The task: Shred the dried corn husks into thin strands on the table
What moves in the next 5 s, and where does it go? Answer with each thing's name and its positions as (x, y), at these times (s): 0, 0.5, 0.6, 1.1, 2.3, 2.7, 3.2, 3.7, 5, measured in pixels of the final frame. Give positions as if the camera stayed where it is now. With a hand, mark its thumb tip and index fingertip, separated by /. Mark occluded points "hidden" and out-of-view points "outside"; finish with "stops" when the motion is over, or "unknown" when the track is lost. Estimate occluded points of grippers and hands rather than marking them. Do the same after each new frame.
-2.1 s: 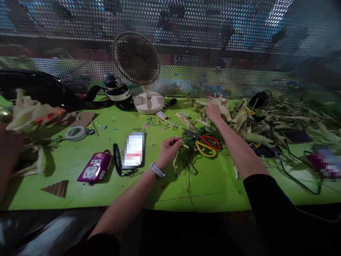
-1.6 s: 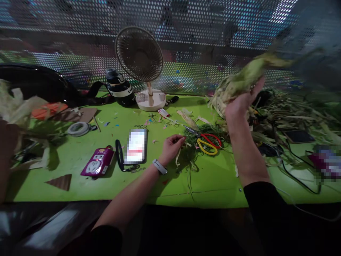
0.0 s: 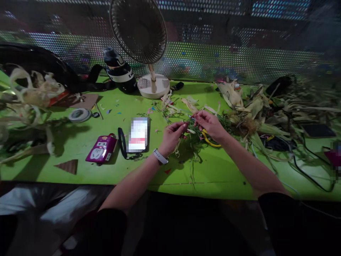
left hand: (189, 124)/(187, 125) (187, 124)/(187, 123) (186, 124)/(188, 123) (186, 124)/(186, 124) (193, 130)/(189, 136) (189, 127)/(190, 132) (189, 128)/(189, 132) (189, 128)/(188, 129) (191, 127)/(189, 127)
right hand: (194, 117)/(195, 121) (194, 117)/(198, 122) (194, 117)/(198, 122) (195, 117)/(199, 121) (190, 126)/(191, 128) (195, 128)/(191, 124) (193, 128)/(192, 128) (194, 129)/(191, 128) (196, 127)/(193, 126)

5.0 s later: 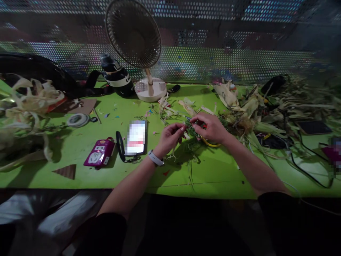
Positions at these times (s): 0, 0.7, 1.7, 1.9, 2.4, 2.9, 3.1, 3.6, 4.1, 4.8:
right hand: (193, 128)/(190, 127) (191, 132)/(190, 131) (189, 130)/(188, 131) (189, 130)/(187, 131) (188, 132)/(188, 133) (188, 128)/(187, 129) (186, 128)/(188, 128) (184, 129)/(186, 128) (184, 128)/(185, 128) (186, 126)/(187, 125)

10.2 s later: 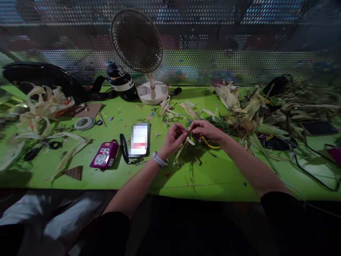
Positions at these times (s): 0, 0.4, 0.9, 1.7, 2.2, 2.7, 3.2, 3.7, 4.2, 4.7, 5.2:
thin twisted corn husk strand: (188, 137) (188, 137) (188, 136) (191, 136) (192, 137) (191, 136) (191, 135) (195, 134) (192, 134) stops
left hand: (189, 134)/(183, 131) (189, 134)/(183, 131) (188, 132)/(182, 130) (191, 135)/(186, 132) (192, 136)/(188, 133) (191, 135)/(187, 131) (192, 136)/(189, 131) (190, 135)/(192, 129) (190, 133)/(192, 133) (194, 133)/(190, 138) (192, 131)/(189, 138)
right hand: (191, 133)/(191, 131) (191, 136)/(192, 133) (192, 134)/(188, 129) (192, 132)/(189, 132) (190, 127)/(194, 132) (192, 128)/(192, 128) (191, 130)/(195, 131) (196, 123)/(202, 125) (192, 130)/(197, 131) (192, 133)/(191, 129) (196, 133)/(197, 135)

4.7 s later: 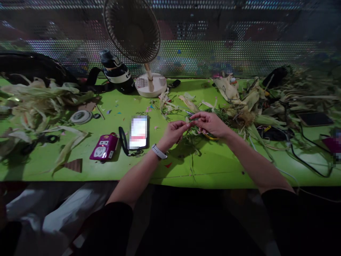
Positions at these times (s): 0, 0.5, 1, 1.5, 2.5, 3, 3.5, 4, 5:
left hand: (193, 124)/(189, 129) (191, 122)/(188, 130) (193, 129)/(190, 128) (191, 127)/(188, 132) (191, 124)/(184, 131) (191, 127)/(183, 133) (191, 129)/(185, 133) (193, 127)/(188, 133) (190, 128)/(189, 124)
right hand: (191, 123)/(190, 120) (195, 124)/(196, 126) (193, 118)/(196, 121) (192, 117)/(195, 120) (197, 111)/(200, 116) (198, 111)/(198, 117) (196, 112)/(200, 117) (190, 117)/(194, 122) (188, 123)/(194, 126)

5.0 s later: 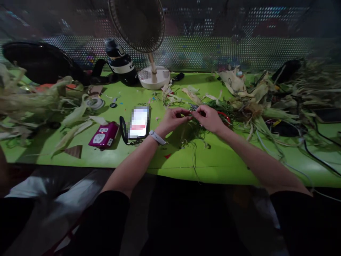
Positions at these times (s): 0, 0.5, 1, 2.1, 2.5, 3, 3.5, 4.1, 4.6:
thin twisted corn husk strand: (191, 118) (193, 116) (191, 118) (191, 118) (190, 117) (193, 118) (191, 115) (191, 115) (194, 111)
left hand: (192, 118)/(191, 115) (196, 118)/(190, 119) (193, 116)/(188, 116) (190, 116)/(188, 114) (187, 115)/(188, 110) (191, 119)/(192, 112) (187, 116)/(191, 110) (190, 116)/(193, 111) (190, 116)/(192, 109)
right hand: (190, 113)/(196, 117) (195, 109)/(195, 110) (195, 115)/(190, 113) (194, 114)/(191, 114) (194, 118)/(192, 118) (191, 116)/(191, 113) (194, 116)/(194, 112) (194, 115)/(195, 114) (197, 111)/(197, 111)

